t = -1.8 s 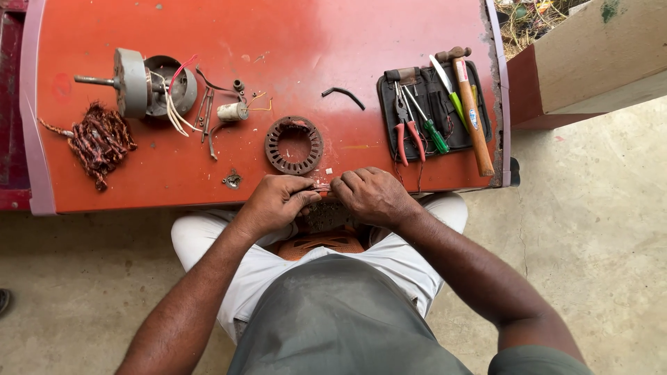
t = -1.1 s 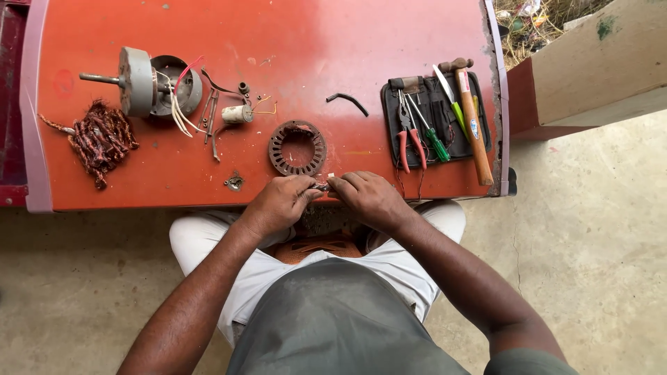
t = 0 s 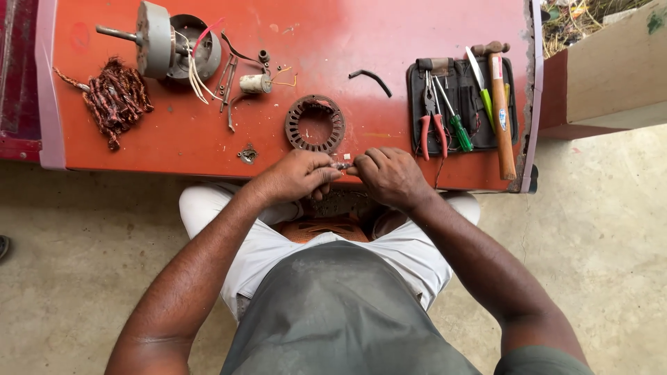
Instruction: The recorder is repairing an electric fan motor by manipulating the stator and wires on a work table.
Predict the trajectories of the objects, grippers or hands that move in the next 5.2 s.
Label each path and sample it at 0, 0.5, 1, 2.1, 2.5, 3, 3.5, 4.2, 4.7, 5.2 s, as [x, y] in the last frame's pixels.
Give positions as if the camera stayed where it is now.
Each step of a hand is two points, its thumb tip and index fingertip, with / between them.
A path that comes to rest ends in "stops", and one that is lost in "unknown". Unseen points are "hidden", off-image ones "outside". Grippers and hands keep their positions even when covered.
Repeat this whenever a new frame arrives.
slotted metal stator ring: [315, 125] [315, 125] [315, 125] [315, 125] [315, 125] [315, 125] [315, 125] [322, 128] [326, 126] [348, 121]
small twisted copper wire bundle: [342, 166] [337, 176] [297, 178] [143, 93] hidden hidden hidden hidden hidden hidden
twisted copper wire strand with pale wrap: [72, 81] [72, 81] [72, 81] [72, 81] [120, 94] [83, 100] [100, 114] hidden hidden hidden
left hand: [337, 172]/[331, 182] [326, 178]/[322, 176] [291, 187]/[288, 180] [135, 114]/[132, 110] [139, 86]/[140, 94] [97, 86]/[104, 87] [131, 117]/[125, 117] [70, 122]/[46, 126] [318, 132]/[297, 122] [343, 92]/[327, 92]
right hand: [348, 171]/[360, 164] [347, 173]/[348, 191] [303, 165]/[305, 172] [161, 103]/[164, 84] [158, 142]/[130, 119] [183, 136]/[152, 123] [183, 140]/[145, 111] [352, 124]/[356, 111] [347, 112]/[350, 107] [355, 122]/[358, 126]

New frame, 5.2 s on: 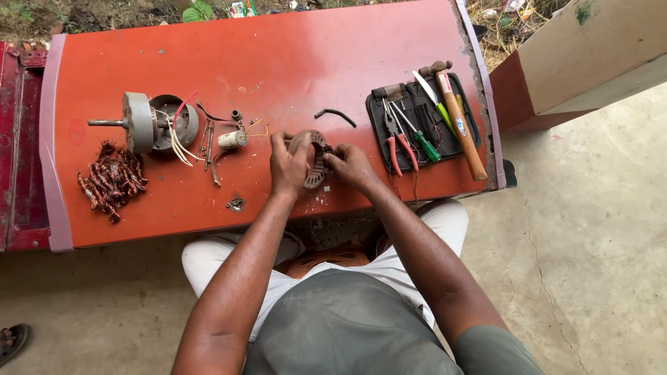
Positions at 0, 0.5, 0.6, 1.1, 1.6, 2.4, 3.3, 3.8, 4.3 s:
slotted metal stator ring: [315, 159] [318, 159] [318, 159] [319, 158] [331, 154] [336, 160] [337, 163] [318, 166] [301, 181]
left hand: [306, 136]/[294, 137] [316, 138]/[306, 132] [312, 136]/[308, 134] [302, 135]/[302, 136] [313, 151]/[307, 142] [331, 164]/[314, 164] [320, 162]/[321, 155] [302, 147]/[318, 150] [294, 163]/[300, 154]
right hand: [327, 157]/[331, 159] [327, 159]/[330, 165] [327, 159]/[329, 163] [340, 160]/[337, 160] [332, 148]/[333, 138] [339, 147]/[348, 144] [341, 145]/[349, 144] [324, 158]/[333, 154] [300, 199]/[302, 180]

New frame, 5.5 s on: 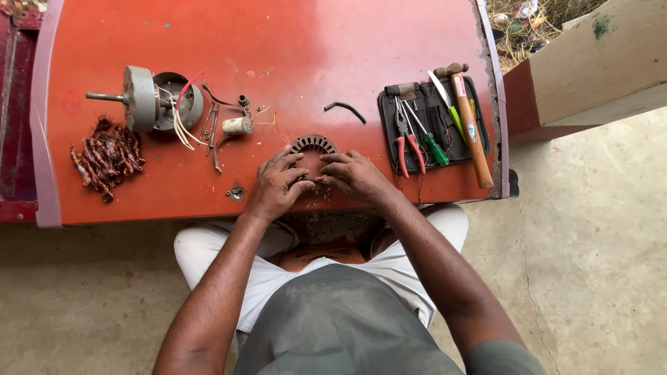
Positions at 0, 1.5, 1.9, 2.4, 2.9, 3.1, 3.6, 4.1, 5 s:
left hand: [311, 185]/[307, 172] [308, 180]/[309, 172] [309, 180]/[310, 178] [298, 173]/[303, 165] [301, 183]/[297, 179] [302, 183]/[296, 177] [306, 176]/[298, 173] [309, 173]/[309, 170] [316, 193]/[314, 173]
right hand: [325, 180]/[323, 168] [325, 176]/[318, 168] [324, 182]/[320, 179] [326, 175]/[319, 168] [328, 181]/[325, 173] [327, 181]/[325, 173] [332, 191]/[322, 169] [332, 194]/[324, 166] [339, 194]/[333, 172]

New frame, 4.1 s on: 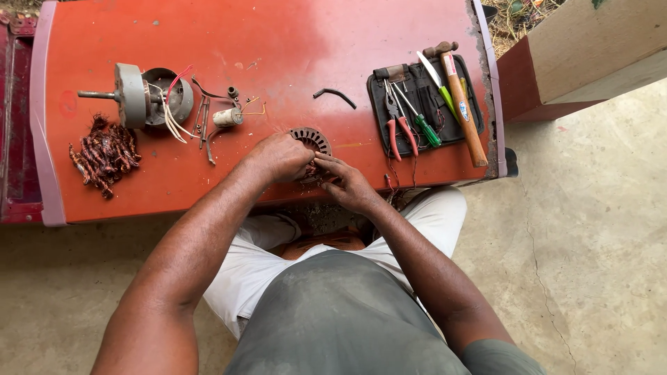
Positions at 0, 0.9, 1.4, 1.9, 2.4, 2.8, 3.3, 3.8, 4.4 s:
left hand: [299, 167]/[299, 164] [307, 186]/[304, 166] [290, 180]/[287, 161] [304, 179]/[301, 162] [305, 177]/[302, 166] [307, 169]/[302, 165] [305, 166]/[303, 161] [307, 172]/[303, 163] [306, 173]/[301, 168]
right hand: [323, 186]/[313, 158] [330, 185]/[323, 164] [330, 185]/[324, 164] [317, 176]/[308, 153] [313, 173]/[309, 160] [311, 165]/[313, 162] [321, 162]/[312, 150] [313, 166]/[309, 151] [312, 174]/[308, 158]

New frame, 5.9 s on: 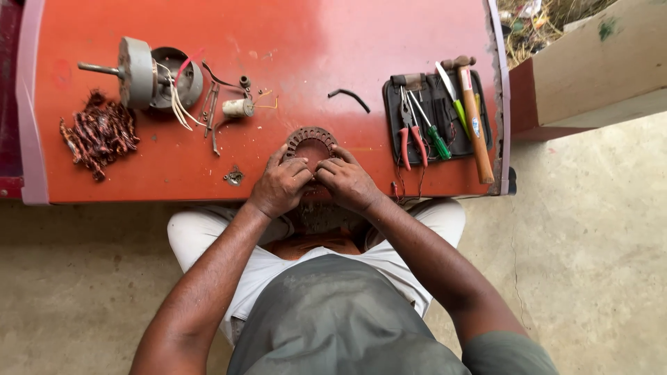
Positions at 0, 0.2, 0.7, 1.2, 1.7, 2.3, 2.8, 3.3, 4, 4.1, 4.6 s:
slotted metal stator ring: [312, 153] [310, 147] [312, 153] [314, 157] [319, 159] [321, 161] [321, 166] [311, 158] stops
left hand: [308, 184]/[308, 173] [300, 175]/[298, 144] [310, 138]/[293, 126] [320, 144]/[308, 136] [324, 151]/[315, 141] [332, 159]/[323, 144] [329, 158]/[323, 144] [314, 148]/[303, 138] stops
right hand: [326, 181]/[319, 175] [334, 173]/[327, 149] [329, 168]/[337, 151] [331, 172]/[327, 173] [320, 178]/[324, 185] [325, 166]/[326, 177] [324, 168]/[326, 180] [325, 169]/[323, 174] [327, 172]/[321, 175] [317, 171]/[318, 178] [323, 173]/[320, 177]

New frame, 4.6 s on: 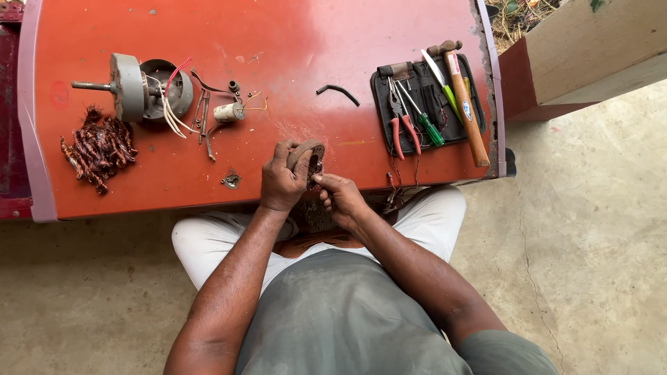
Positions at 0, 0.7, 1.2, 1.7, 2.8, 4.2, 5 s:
slotted metal stator ring: [306, 162] [292, 155] [296, 156] [294, 153] [299, 149] [319, 155] [316, 143]
red-handled pliers: [400, 118] [400, 118] [400, 118] [398, 119] [351, 177] [336, 184] [332, 180]
left hand: [309, 152]/[296, 143] [280, 128]/[280, 132] [287, 127]/[287, 133] [284, 124]/[285, 133] [292, 120]/[293, 129] [329, 129]/[322, 133] [331, 132]/[325, 133]
right hand: [318, 176]/[315, 180] [316, 188]/[304, 167] [324, 191]/[315, 171] [396, 152]/[412, 129] [367, 207]/[347, 173] [356, 210]/[341, 199] [341, 200]/[336, 196]

